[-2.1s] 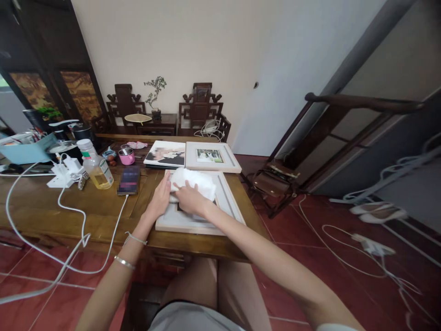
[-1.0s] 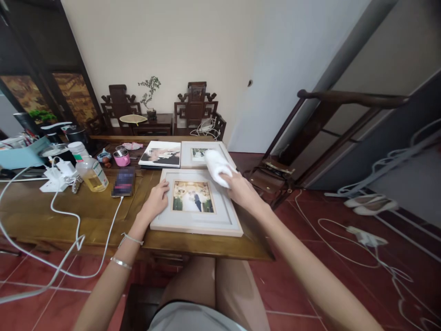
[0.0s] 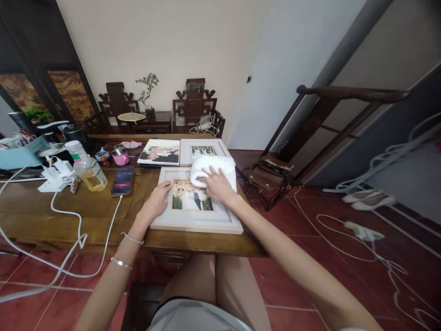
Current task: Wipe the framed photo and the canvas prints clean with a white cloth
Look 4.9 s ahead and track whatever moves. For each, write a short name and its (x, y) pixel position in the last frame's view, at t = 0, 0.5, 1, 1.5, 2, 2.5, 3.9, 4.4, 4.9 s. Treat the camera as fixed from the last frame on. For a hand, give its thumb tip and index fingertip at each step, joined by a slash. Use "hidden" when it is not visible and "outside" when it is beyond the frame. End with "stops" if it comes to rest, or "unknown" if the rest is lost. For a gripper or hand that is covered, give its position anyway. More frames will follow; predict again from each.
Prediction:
white fluffy cloth: (213, 173) (213, 215) (213, 181) (212, 195) (212, 200) (204, 173) (230, 192) (186, 170) (231, 191)
right hand: (211, 189)/(198, 179) (226, 238)/(194, 226) (213, 196)/(196, 191) (219, 213)/(194, 202) (218, 214)/(193, 213) (202, 191)/(186, 182) (237, 211)/(214, 202) (184, 184)/(174, 181) (240, 208)/(213, 205)

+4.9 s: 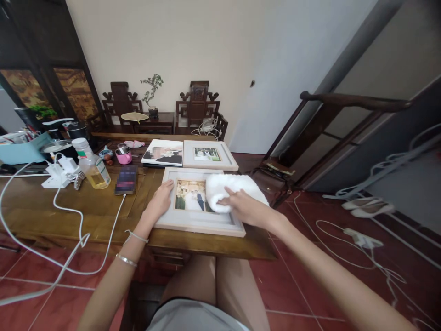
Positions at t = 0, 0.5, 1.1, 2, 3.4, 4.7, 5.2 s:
white fluffy cloth: (234, 193) (228, 177) (228, 208) (208, 205) (187, 209) (226, 180) (219, 184)
left hand: (165, 195)/(176, 184) (164, 196)/(177, 186) (164, 196)/(177, 184) (165, 196)/(177, 185) (169, 183)/(174, 178) (166, 195)/(177, 186) (166, 194)/(177, 186)
right hand: (243, 210)/(215, 206) (228, 194)/(211, 183) (234, 236)/(207, 222) (212, 224)/(188, 213) (190, 228)/(169, 224) (240, 186)/(221, 182) (220, 200)/(204, 192)

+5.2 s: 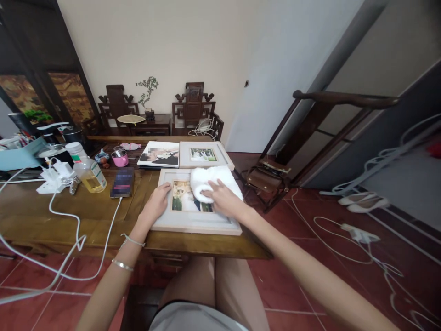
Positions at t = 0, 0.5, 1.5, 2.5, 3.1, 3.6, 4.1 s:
white fluffy cloth: (216, 185) (218, 187) (215, 212) (218, 187) (208, 171) (230, 218) (214, 186)
right hand: (217, 200)/(201, 193) (221, 205)/(203, 191) (224, 238)/(198, 227) (230, 200)/(207, 186) (212, 181)/(199, 180) (245, 238)/(210, 229) (214, 203)/(197, 194)

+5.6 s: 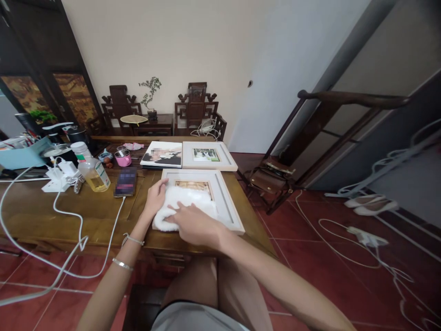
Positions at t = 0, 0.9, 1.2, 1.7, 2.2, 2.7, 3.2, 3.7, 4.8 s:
white fluffy cloth: (185, 209) (200, 171) (192, 172) (228, 210) (218, 174) (222, 200) (219, 186) (219, 181) (191, 183)
left hand: (164, 185)/(170, 180) (166, 196)/(178, 189) (165, 196)/(178, 191) (167, 193)/(177, 189) (164, 196)/(175, 188) (164, 198)/(176, 186) (164, 197)/(175, 186) (163, 198)/(176, 186) (166, 189)/(174, 181)
right hand: (181, 227)/(163, 223) (193, 187)/(182, 178) (190, 186)/(177, 183) (245, 231)/(212, 225) (217, 185)/(205, 178) (231, 221)/(205, 206) (219, 203)/(201, 195) (222, 197)/(202, 186) (190, 197)/(172, 189)

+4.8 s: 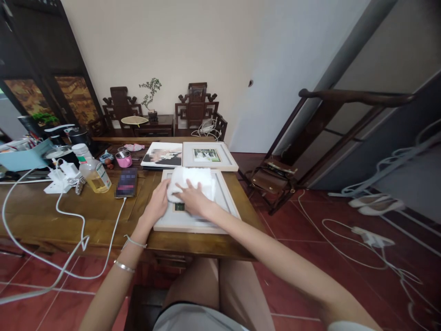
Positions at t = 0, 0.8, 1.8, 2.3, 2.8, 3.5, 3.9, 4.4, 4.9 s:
white fluffy cloth: (191, 184) (221, 211) (225, 187) (215, 151) (202, 172) (229, 216) (217, 173) (217, 219) (210, 185)
right hand: (191, 198)/(172, 191) (225, 235)/(199, 224) (229, 202)/(209, 197) (216, 170)/(198, 160) (205, 183)/(194, 183) (243, 237)/(211, 225) (218, 186)/(203, 178) (229, 246)/(197, 229) (211, 201)/(192, 194)

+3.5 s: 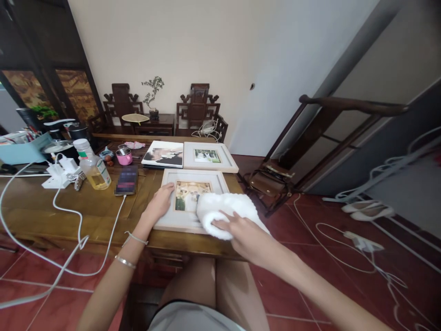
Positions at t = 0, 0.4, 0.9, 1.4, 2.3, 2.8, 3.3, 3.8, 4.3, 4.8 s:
white fluffy cloth: (229, 216) (217, 173) (216, 219) (210, 185) (197, 192) (195, 180) (220, 190) (221, 207) (187, 203) (240, 218)
left hand: (164, 197)/(176, 188) (164, 196)/(176, 187) (165, 196)/(176, 186) (164, 196)/(176, 186) (166, 196)/(178, 186) (167, 195)/(178, 187) (165, 198)/(177, 188) (165, 197)/(176, 187) (162, 184)/(167, 177) (170, 192)/(177, 189)
right hand: (242, 237)/(211, 224) (218, 186)/(203, 178) (228, 245)/(197, 228) (211, 201)/(192, 193) (195, 210)/(176, 200) (193, 195)/(178, 187) (223, 204)/(203, 200) (228, 223)/(201, 219) (184, 223)/(165, 214) (248, 247)/(218, 233)

